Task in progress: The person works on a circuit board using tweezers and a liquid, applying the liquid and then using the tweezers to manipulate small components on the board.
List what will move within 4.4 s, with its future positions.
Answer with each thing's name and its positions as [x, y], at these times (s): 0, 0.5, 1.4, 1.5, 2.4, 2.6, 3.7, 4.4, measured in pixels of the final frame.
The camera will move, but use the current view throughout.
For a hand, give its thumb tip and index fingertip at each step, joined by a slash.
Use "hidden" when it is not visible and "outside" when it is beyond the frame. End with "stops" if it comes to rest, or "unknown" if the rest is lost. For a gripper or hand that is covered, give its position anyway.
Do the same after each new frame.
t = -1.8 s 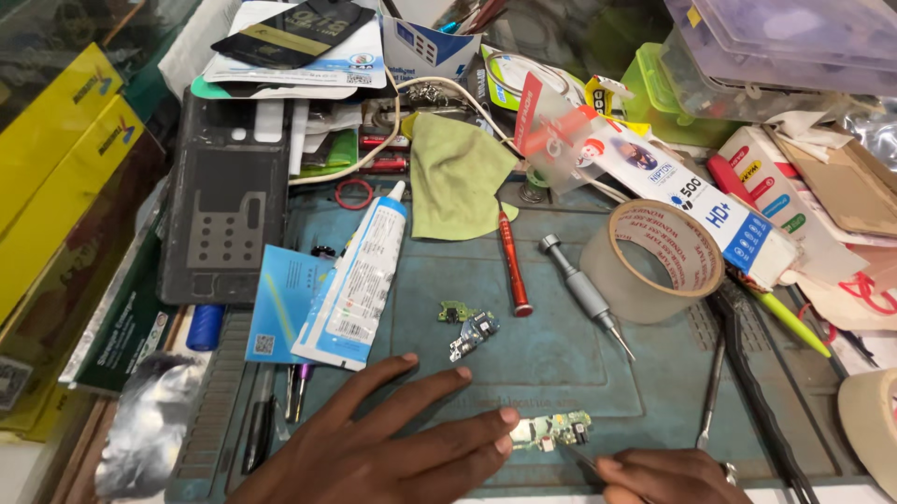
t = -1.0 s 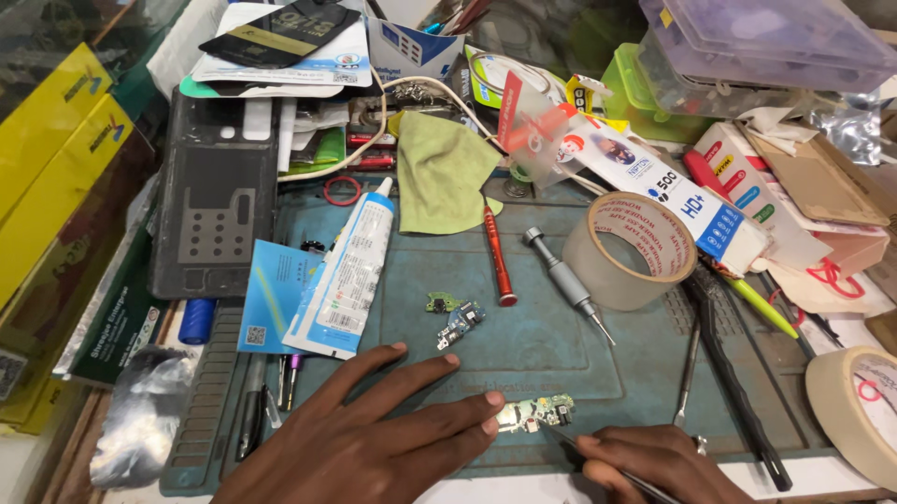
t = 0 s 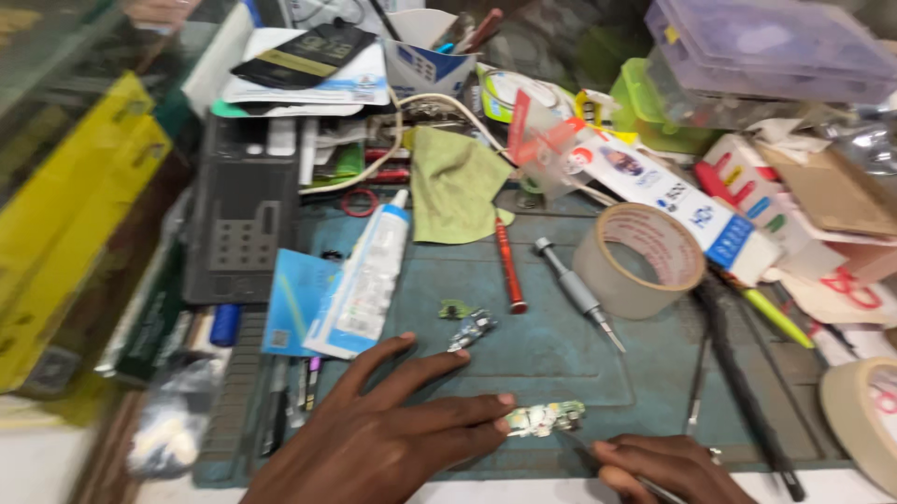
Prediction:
metal tweezers: [638, 477] [631, 489] outside outside outside outside outside outside
left hand: [446, 468]/[500, 432] [459, 486]/[499, 452] outside/[494, 493] outside outside/[504, 502] outside/[496, 498] outside/[504, 502] outside/[502, 502]
right hand: [601, 464]/[610, 442] [598, 488]/[608, 457] outside outside outside outside/[612, 490] outside outside

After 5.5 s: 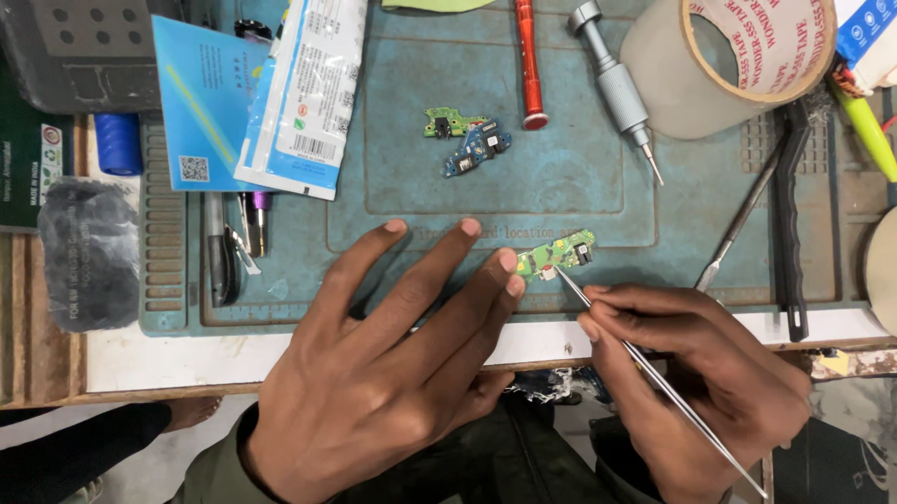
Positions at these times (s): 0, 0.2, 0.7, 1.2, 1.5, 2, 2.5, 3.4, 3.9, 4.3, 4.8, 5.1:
metal tweezers: [659, 381] [651, 381] [651, 380] [650, 383] [654, 384] [643, 387] [620, 389] [617, 396] [675, 380] [670, 381] [677, 374] [685, 380]
left hand: [500, 362]/[497, 296] [496, 366]/[496, 297] [494, 369]/[491, 304] [497, 372]/[494, 300] [502, 371]/[496, 302] [499, 374]/[495, 301] [499, 363]/[492, 300] [492, 371]/[490, 300] [535, 366]/[491, 288] [549, 282]/[526, 248] [523, 273]/[532, 249] [533, 277]/[528, 250]
right hand: [587, 317]/[607, 296] [584, 318]/[604, 297] [588, 318]/[607, 300] [591, 328]/[609, 310] [584, 333]/[598, 316] [572, 332]/[593, 319] [558, 344]/[581, 330] [551, 334]/[583, 336] [605, 307]/[633, 299] [595, 319]/[623, 308] [621, 311]/[649, 316] [618, 311]/[649, 317]

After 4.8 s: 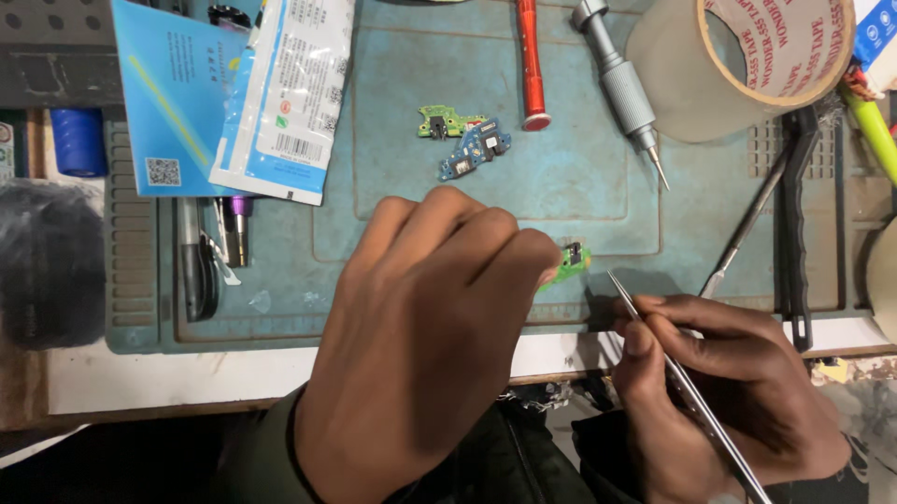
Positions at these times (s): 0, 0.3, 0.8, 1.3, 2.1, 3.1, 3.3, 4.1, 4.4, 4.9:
metal tweezers: [691, 392] [699, 399] [657, 387] [653, 381] [644, 378] stops
left hand: [529, 286]/[539, 261] [540, 291]/[535, 262] [548, 316]/[537, 281] [543, 312]/[536, 272] [533, 308]/[537, 265] [537, 307]/[534, 277] stops
right hand: [631, 323]/[661, 329] [627, 322]/[661, 331] [597, 332]/[638, 337] [588, 330]/[619, 335] [579, 334]/[609, 328] [577, 332]/[607, 322] [578, 332]/[608, 326] [579, 330]/[609, 320] stops

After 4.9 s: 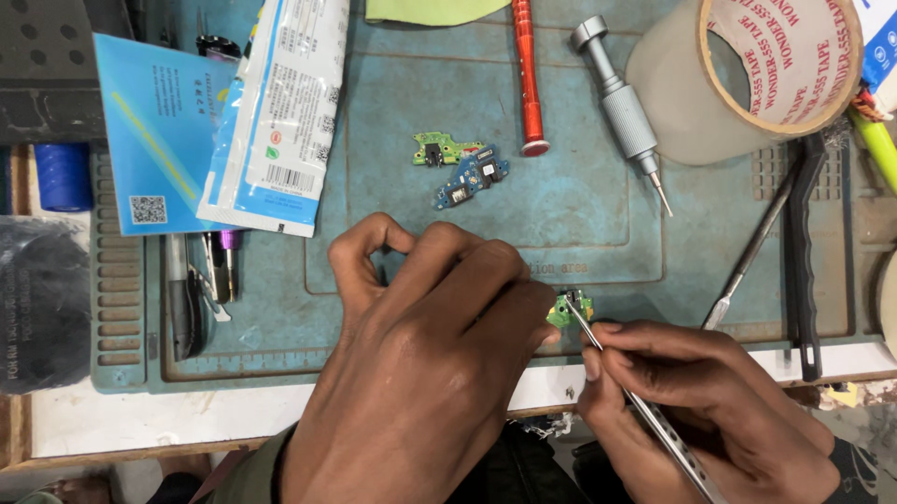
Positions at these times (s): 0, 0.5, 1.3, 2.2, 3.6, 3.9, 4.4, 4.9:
metal tweezers: [649, 414] [651, 415] [653, 425] [676, 405] [676, 415] [690, 427] [737, 415] [705, 398]
left hand: [535, 342]/[533, 312] [540, 344]/[538, 309] [543, 348]/[537, 313] [531, 344]/[533, 312] [548, 351]/[540, 313] [539, 352]/[539, 306] [543, 366]/[559, 324] [524, 426]/[495, 358]
right hand: [577, 370]/[612, 355] [579, 363]/[611, 356] [582, 368]/[628, 367] [604, 358]/[635, 358] [591, 356]/[629, 358] [601, 359]/[642, 364] [709, 328]/[739, 361] [648, 337]/[678, 347]

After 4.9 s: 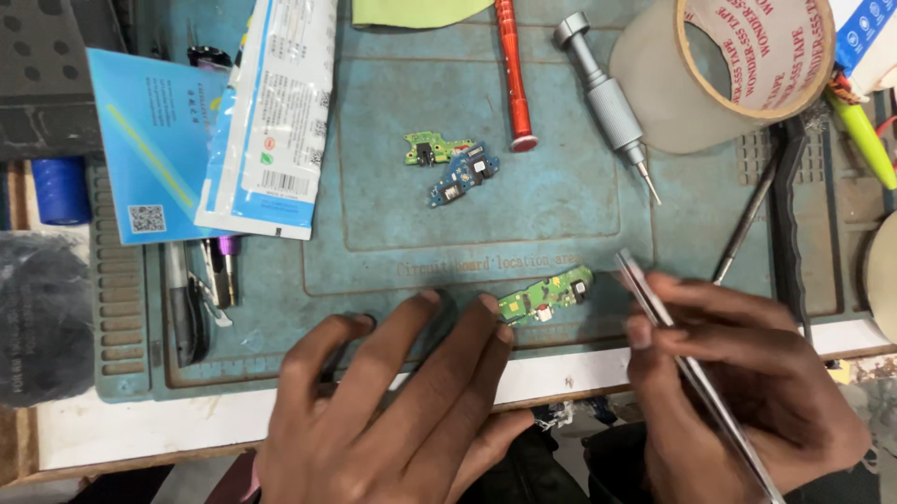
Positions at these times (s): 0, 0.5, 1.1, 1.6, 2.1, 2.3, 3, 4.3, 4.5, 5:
metal tweezers: [697, 375] [653, 395] [693, 361] [686, 343] [688, 329] [693, 328] [696, 326] [722, 346] stops
left hand: [524, 412]/[493, 348] [533, 393]/[496, 344] [532, 397]/[495, 355] [535, 399]/[495, 355] [530, 394]/[494, 354] [530, 397]/[494, 354] [531, 402]/[494, 354] stops
right hand: [640, 321]/[669, 328] [574, 364]/[615, 349] [624, 354]/[643, 328] [631, 346]/[640, 333] [636, 336]/[644, 318] [636, 338]/[647, 316] [632, 340]/[645, 327] [660, 348]/[684, 336] [658, 353]/[676, 341] [655, 354]/[667, 337]

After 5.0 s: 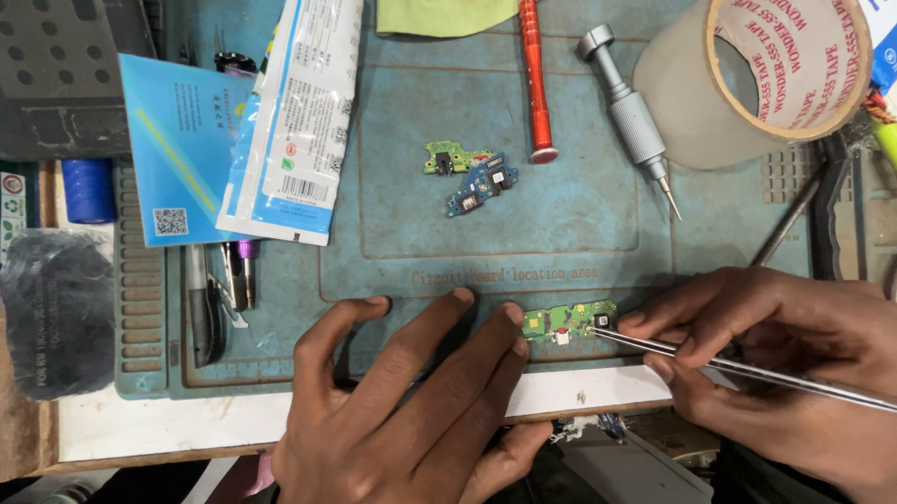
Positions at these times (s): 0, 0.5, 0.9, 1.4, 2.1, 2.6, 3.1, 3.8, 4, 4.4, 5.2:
metal tweezers: [747, 370] [751, 371] [772, 361] [633, 241] stops
plastic bottle with blue cap: hidden hidden hidden hidden hidden [858, 311] [762, 305] [751, 288] [742, 297] [753, 283] [745, 278]
left hand: [544, 423]/[509, 374] [547, 423]/[508, 371] [549, 428]/[506, 369] [544, 427]/[508, 369] [544, 433]/[503, 379] [545, 431]/[510, 373] [539, 439]/[501, 376] stops
right hand: [670, 372]/[683, 355] [671, 374]/[689, 360] [692, 332]/[730, 308] [721, 326]/[682, 234] [715, 317]/[728, 222] [736, 343]/[783, 275] [728, 356]/[803, 295] [759, 350]/[781, 275] [757, 355]/[770, 306] [785, 339]/[798, 272] [775, 335]/[779, 283]

